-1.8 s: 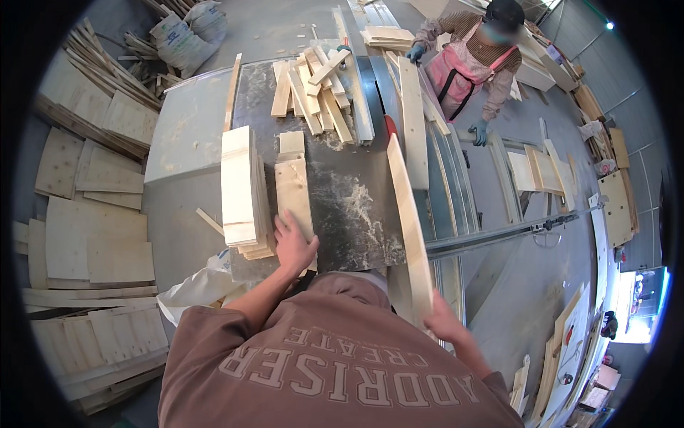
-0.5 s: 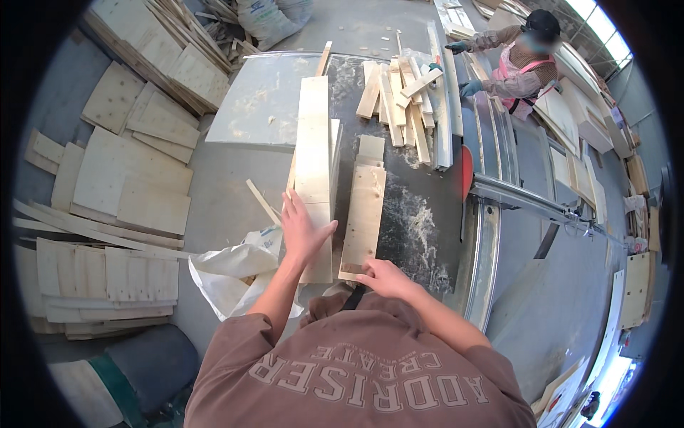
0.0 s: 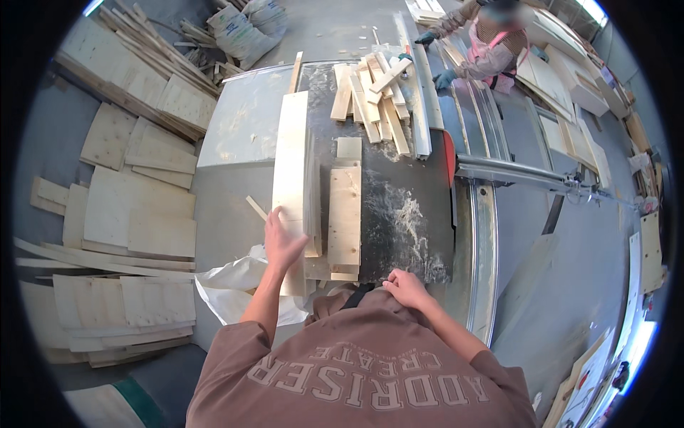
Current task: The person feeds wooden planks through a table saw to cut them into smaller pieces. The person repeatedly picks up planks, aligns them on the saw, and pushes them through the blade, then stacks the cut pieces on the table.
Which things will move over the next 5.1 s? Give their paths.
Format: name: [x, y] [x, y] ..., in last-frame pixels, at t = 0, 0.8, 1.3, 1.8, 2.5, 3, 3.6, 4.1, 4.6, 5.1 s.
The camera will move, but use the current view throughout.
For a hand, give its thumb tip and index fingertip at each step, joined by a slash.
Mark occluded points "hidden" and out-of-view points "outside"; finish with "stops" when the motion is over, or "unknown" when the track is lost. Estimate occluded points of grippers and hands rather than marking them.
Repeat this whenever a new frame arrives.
long pale wooden plank: [290, 184] [266, 195] stops
long pale plank with dark knots: [429, 83] [429, 83] [429, 83] [429, 83] [429, 83] [429, 83] [429, 83] [429, 83] [414, 150] [412, 160]
left hand: [303, 235]/[278, 209] [355, 270]/[336, 240] [342, 273]/[324, 240] [337, 274]/[320, 239] [334, 274]/[317, 239] unknown
right hand: [383, 284]/[390, 282] [400, 293]/[398, 297] [383, 296]/[383, 298] [378, 295]/[378, 297] [375, 297]/[376, 298] [377, 292]/[380, 289] [397, 261]/[412, 249] [396, 250]/[413, 243] [399, 213]/[426, 213] [398, 223]/[423, 220]

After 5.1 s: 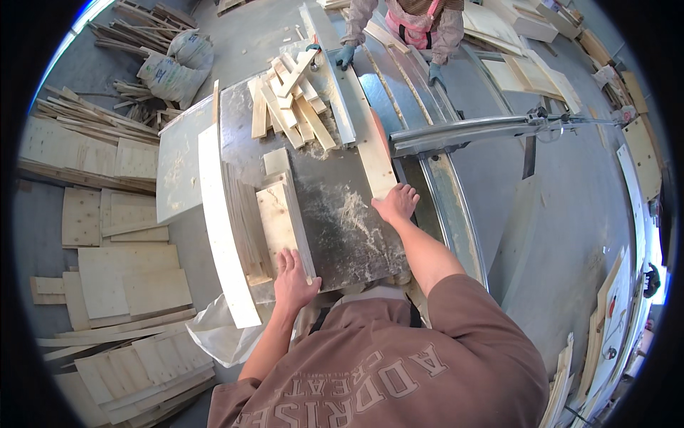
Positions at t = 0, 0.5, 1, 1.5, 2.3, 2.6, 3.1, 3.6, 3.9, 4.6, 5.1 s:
long pale plank with dark knots: [367, 133] [373, 157] [379, 189] [385, 217] [386, 230] [309, 183] [166, 232] [184, 225] [194, 199] stops
left hand: [317, 280]/[291, 251] [316, 278]/[291, 248] [316, 278]/[290, 247] [317, 277]/[290, 248] [428, 273]/[427, 266] [383, 238]/[371, 224] [248, 247]/[207, 236] [251, 258]/[217, 235] [248, 253]/[214, 234] [256, 250]/[230, 226] [257, 248]/[230, 225]
right hand: [375, 201]/[401, 190] [384, 227]/[409, 216] [391, 256]/[417, 245] [402, 297]/[428, 287] [429, 342]/[462, 322] [381, 305]/[414, 270] [261, 321]/[267, 279] [290, 282]/[303, 254] [295, 281]/[300, 255] [298, 283]/[304, 264] [298, 282]/[304, 262]

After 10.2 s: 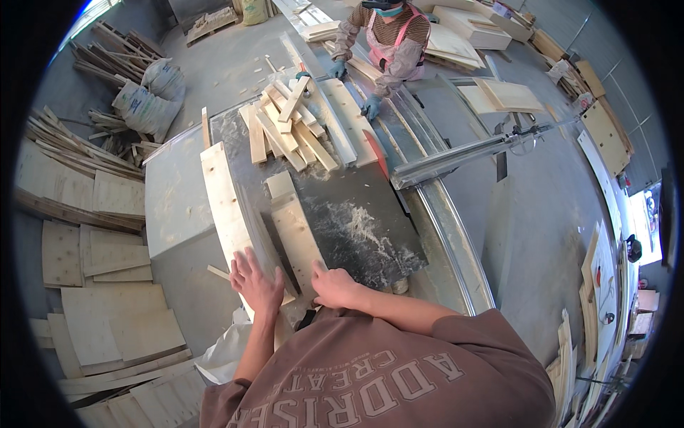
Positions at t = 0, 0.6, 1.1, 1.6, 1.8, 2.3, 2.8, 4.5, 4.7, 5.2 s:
pale wooden plank with small knots: [349, 120] [349, 120] [349, 120] [349, 120] [349, 120] [349, 120] [349, 120] [401, 150] stops
right hand: [319, 302]/[322, 279] [320, 294]/[320, 274] [361, 250]/[368, 236] [375, 244]/[384, 234] [377, 237]/[387, 228] [380, 233]/[391, 222] [379, 228]/[391, 217] [383, 230]/[405, 214] [384, 231]/[406, 214] [388, 237]/[409, 220]

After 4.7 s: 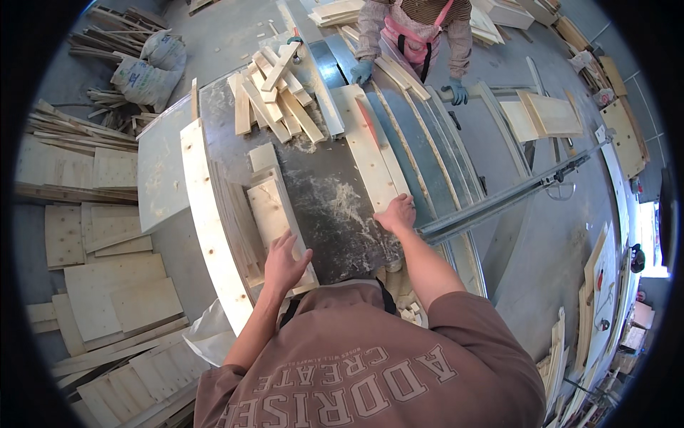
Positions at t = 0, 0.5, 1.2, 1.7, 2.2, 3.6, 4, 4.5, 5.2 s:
pale wooden plank with small knots: [364, 149] [367, 153] [369, 160] [376, 174] [384, 194] [211, 253] [218, 268] [235, 284] [235, 284]
left hand: [309, 253]/[294, 236] [309, 251]/[294, 234] [310, 249]/[295, 231] [311, 245]/[296, 228] [309, 246]/[295, 228] [246, 284]/[201, 263] [255, 292]/[208, 277] [331, 291]/[308, 270] [338, 295]/[309, 277]
right hand: [377, 216]/[404, 199] [380, 224]/[407, 206] [384, 234]/[412, 214] [390, 249]/[418, 227] [397, 274]/[427, 250] [267, 343]/[275, 303] [324, 328]/[336, 317] [365, 314]/[371, 315] [384, 308]/[392, 308]

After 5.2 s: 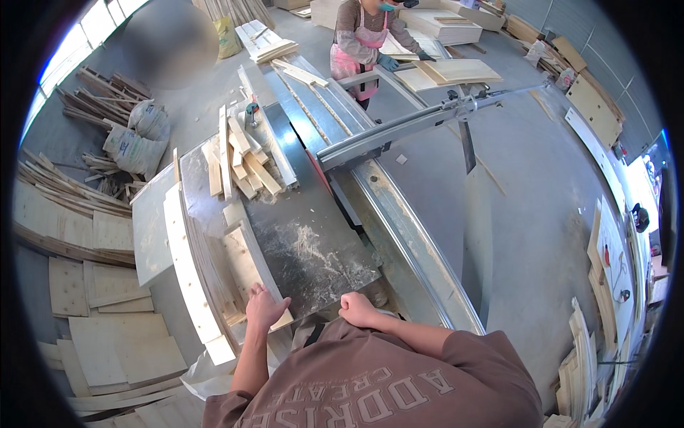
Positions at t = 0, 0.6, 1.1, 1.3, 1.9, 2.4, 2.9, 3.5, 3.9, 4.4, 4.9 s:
left hand: [289, 302]/[262, 290] [287, 308]/[261, 293] [288, 311]/[262, 297] [287, 311]/[263, 300] [288, 315]/[264, 302] [288, 317]/[264, 303] [288, 319]/[264, 306] [284, 320]/[260, 308] [284, 321]/[261, 310] stops
right hand: [340, 310]/[349, 309] [340, 313]/[347, 313] [341, 316]/[347, 315] [340, 317]/[347, 316] [338, 320]/[347, 320] [337, 322]/[347, 320] [337, 322]/[344, 321] stops

